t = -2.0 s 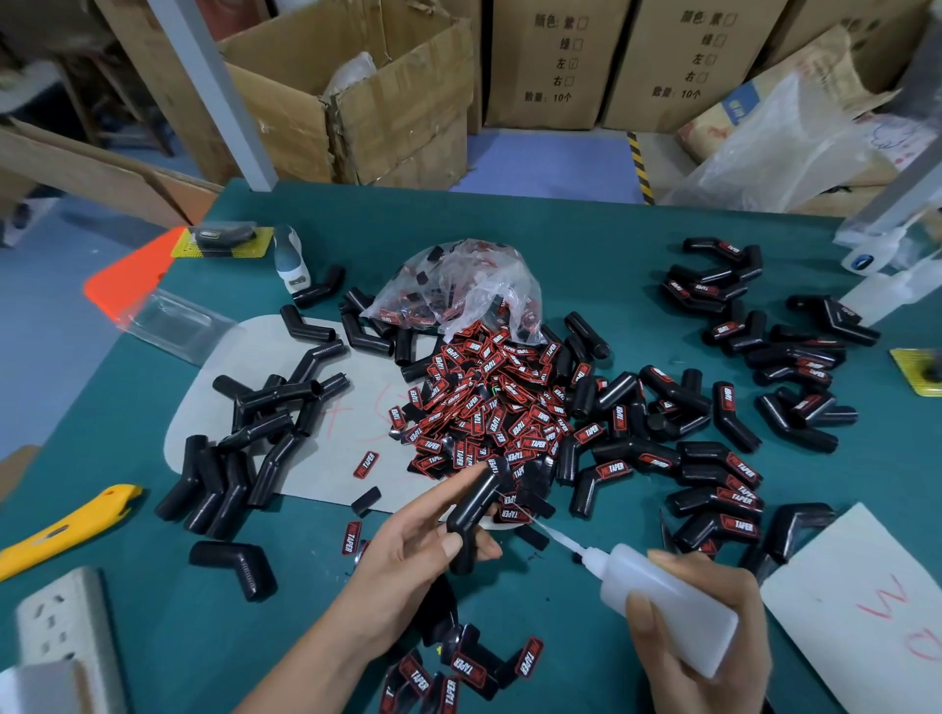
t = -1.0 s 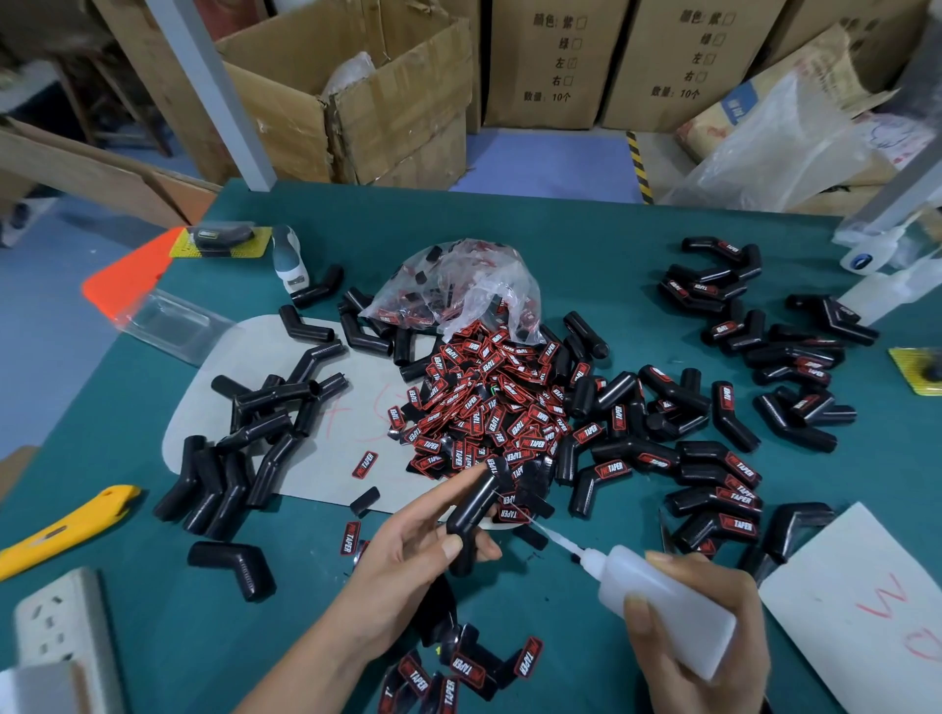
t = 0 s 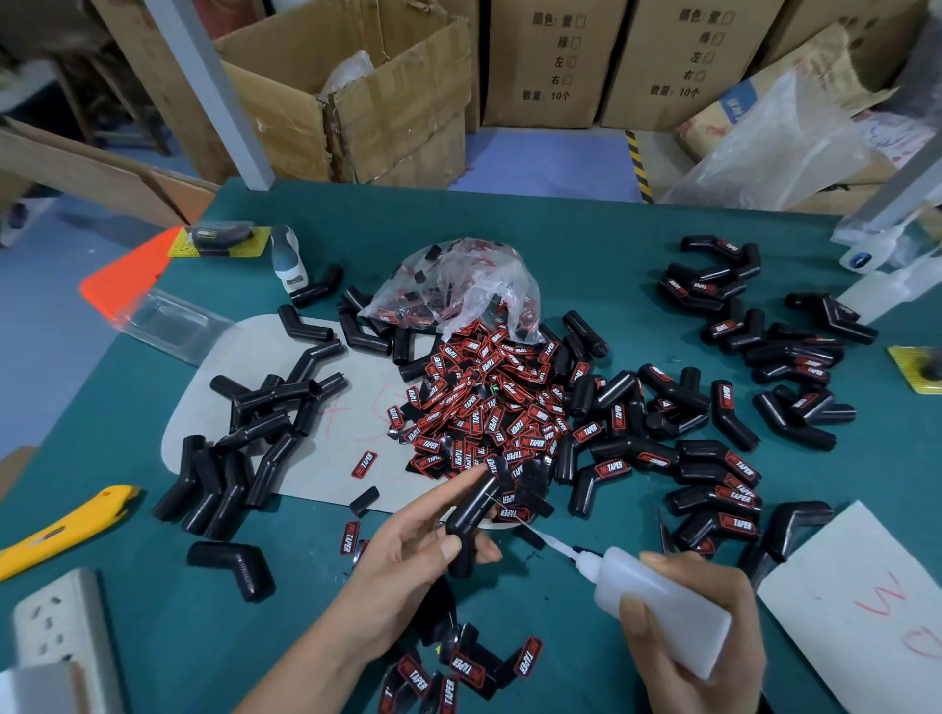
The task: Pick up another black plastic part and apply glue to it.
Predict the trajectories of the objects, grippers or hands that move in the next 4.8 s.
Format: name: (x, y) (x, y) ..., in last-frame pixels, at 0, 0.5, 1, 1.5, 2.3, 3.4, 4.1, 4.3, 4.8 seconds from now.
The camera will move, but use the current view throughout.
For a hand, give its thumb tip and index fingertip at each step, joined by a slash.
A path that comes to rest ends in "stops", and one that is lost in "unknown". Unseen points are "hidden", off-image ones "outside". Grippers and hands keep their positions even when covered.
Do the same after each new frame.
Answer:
white glue bottle with long nozzle: (656, 608) (660, 609) (663, 606) (659, 610) (655, 619) (658, 618) (652, 624) (655, 623) (648, 628)
right hand: (638, 588)/(649, 550) (640, 588)/(651, 549) (648, 591)/(654, 549) (640, 593)/(646, 551) (624, 608)/(634, 560) (621, 612)/(632, 563) (619, 615)/(626, 564) (613, 610)/(629, 565) (620, 626)/(621, 570)

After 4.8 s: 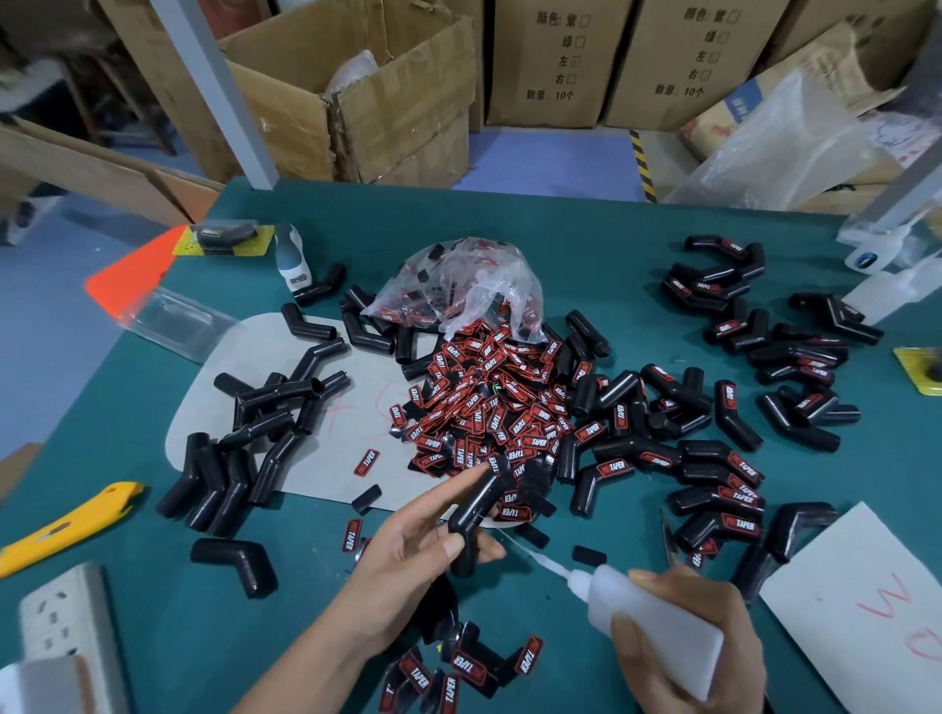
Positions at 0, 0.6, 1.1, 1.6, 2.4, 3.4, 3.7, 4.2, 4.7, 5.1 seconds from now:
right hand: (621, 625)/(622, 569) (627, 608)/(634, 560) (615, 616)/(624, 565) (621, 614)/(629, 563) (616, 605)/(631, 566) (625, 611)/(632, 563) (613, 613)/(632, 573) (616, 621)/(632, 576) (611, 619)/(633, 579) (616, 611)/(628, 573)

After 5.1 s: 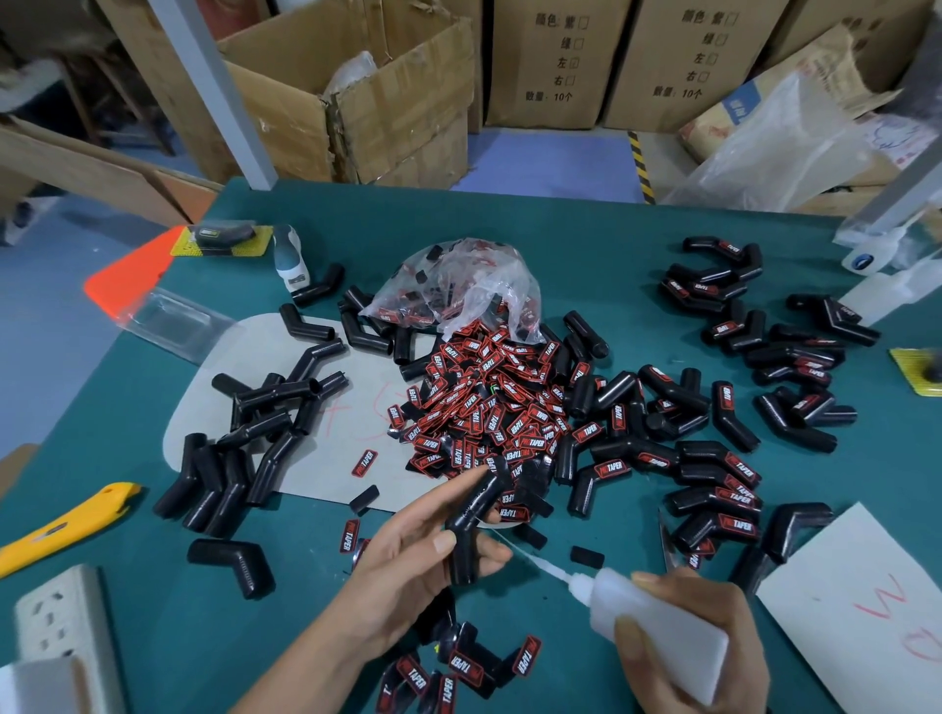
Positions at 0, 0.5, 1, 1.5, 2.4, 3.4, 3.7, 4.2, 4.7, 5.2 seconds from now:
white glue bottle with long nozzle: (653, 632) (652, 632) (662, 629) (669, 627) (682, 621) (684, 623) (680, 625) (677, 628) stops
right hand: (613, 611)/(624, 573) (614, 618)/(629, 578) (627, 612)/(641, 569) (637, 610)/(647, 567) (645, 605)/(663, 562) (647, 608)/(664, 563) (645, 607)/(663, 564) (643, 609)/(658, 566) (635, 611)/(649, 567) (636, 614)/(647, 568)

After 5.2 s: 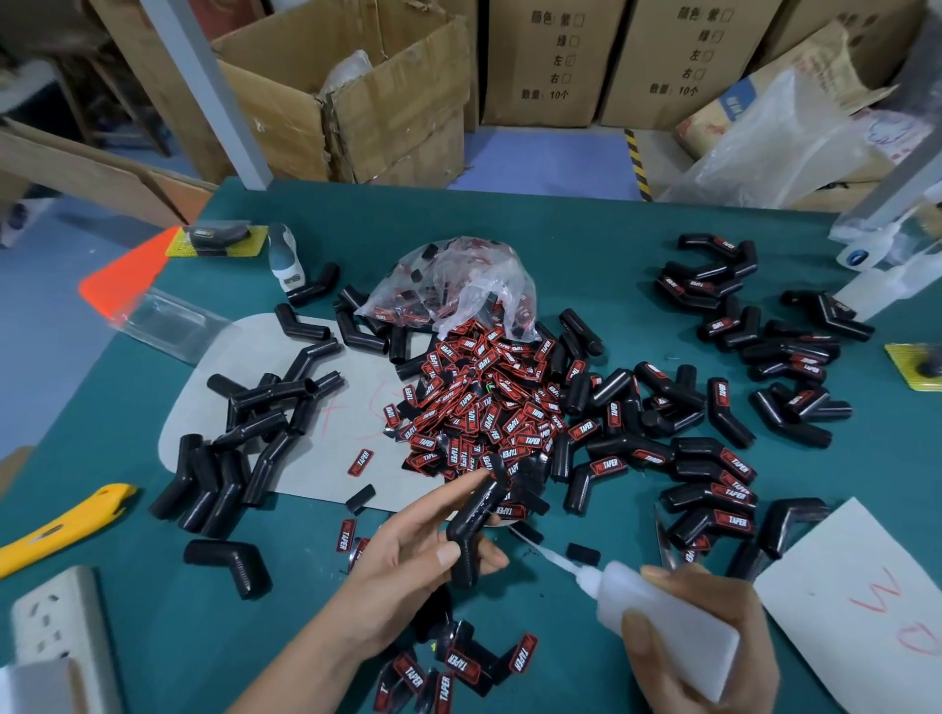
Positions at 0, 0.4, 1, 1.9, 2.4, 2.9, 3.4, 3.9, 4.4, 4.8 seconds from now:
white glue bottle with long nozzle: (662, 626) (663, 623) (666, 622) (668, 622) (659, 629) (658, 630) (678, 616) stops
right hand: (629, 610)/(640, 564) (630, 612)/(640, 565) (633, 609)/(642, 565) (638, 605)/(647, 562) (618, 611)/(633, 573) (622, 616)/(631, 571) (647, 599)/(662, 557) (664, 591)/(677, 557) (666, 594)/(680, 558) (657, 591)/(673, 557)

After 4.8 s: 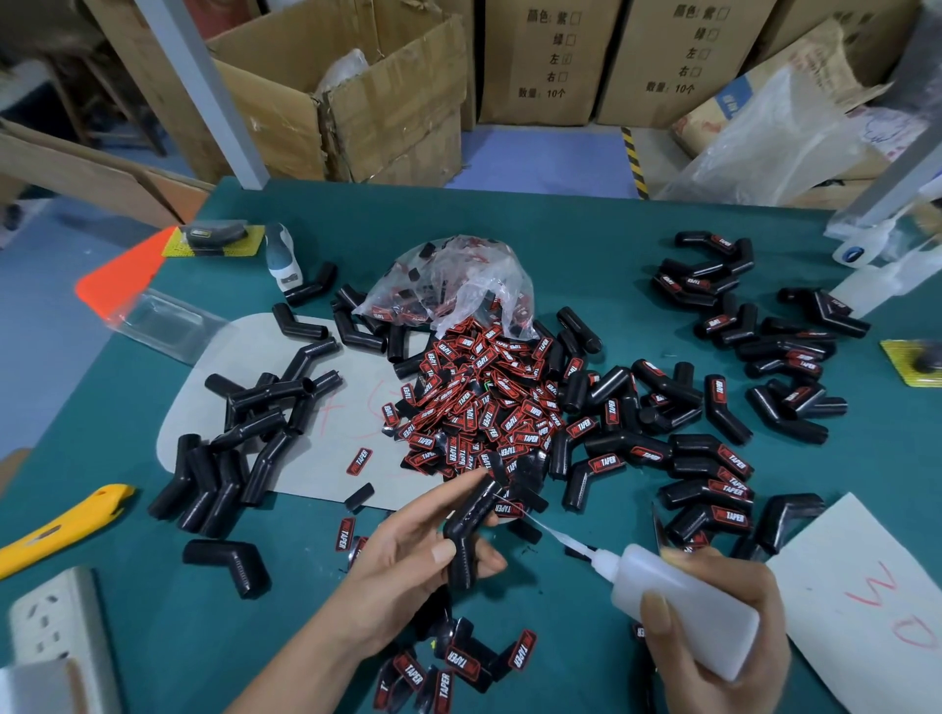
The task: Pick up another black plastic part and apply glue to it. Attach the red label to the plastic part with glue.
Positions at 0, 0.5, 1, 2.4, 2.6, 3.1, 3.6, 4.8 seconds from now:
black angled plastic part: (464, 521) (465, 521) (459, 485) (444, 497) (441, 500) (449, 509) (459, 494) (464, 447)
white glue bottle with long nozzle: (680, 608) (680, 610) (686, 487) (636, 488) stops
small red label: hidden hidden hidden hidden (506, 501) (521, 523) (507, 500) hidden
left hand: (461, 534)/(474, 472) (464, 535)/(472, 472) (437, 503)/(458, 464) (440, 506)/(433, 475) (444, 510)/(438, 480) (443, 507)/(439, 465) (454, 490)/(446, 443) (465, 450)/(475, 420)
right hand: (655, 586)/(671, 552) (657, 590)/(673, 554) (665, 490)/(685, 481) (532, 529)/(518, 513) (532, 497)/(521, 501) (519, 521)/(538, 492) (518, 511)/(521, 505) (515, 483)/(505, 476)

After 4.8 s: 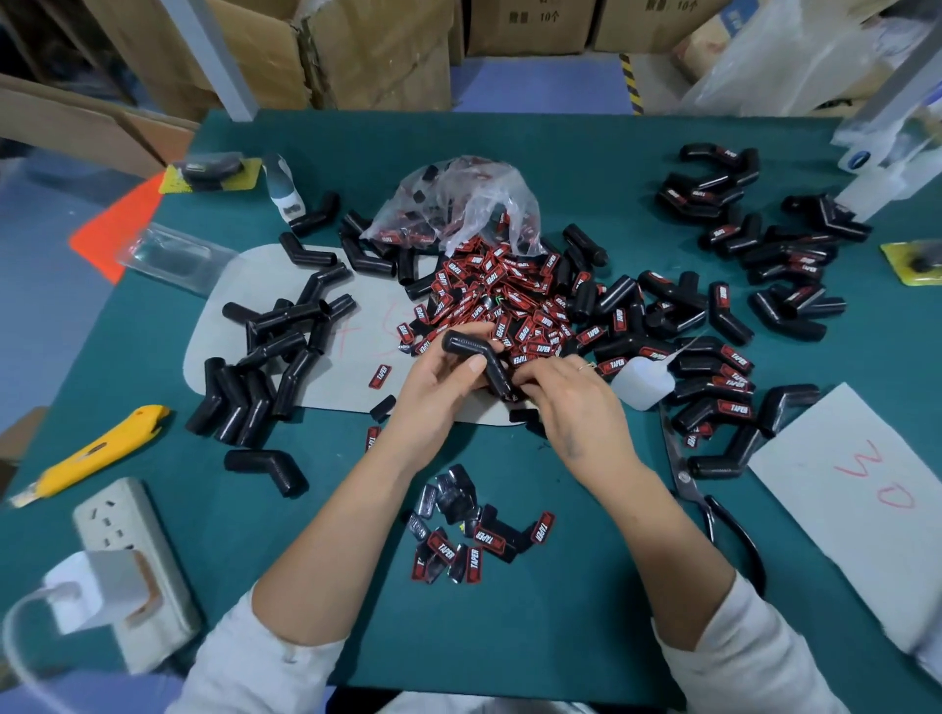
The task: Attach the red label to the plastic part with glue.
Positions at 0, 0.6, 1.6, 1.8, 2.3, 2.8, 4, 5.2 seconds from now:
left hand: (482, 356)/(490, 327) (475, 358)/(476, 328) (497, 377)/(500, 342) (501, 379)/(505, 341) stops
right hand: (530, 387)/(520, 382) (527, 371)/(529, 359) (524, 381)/(527, 379) stops

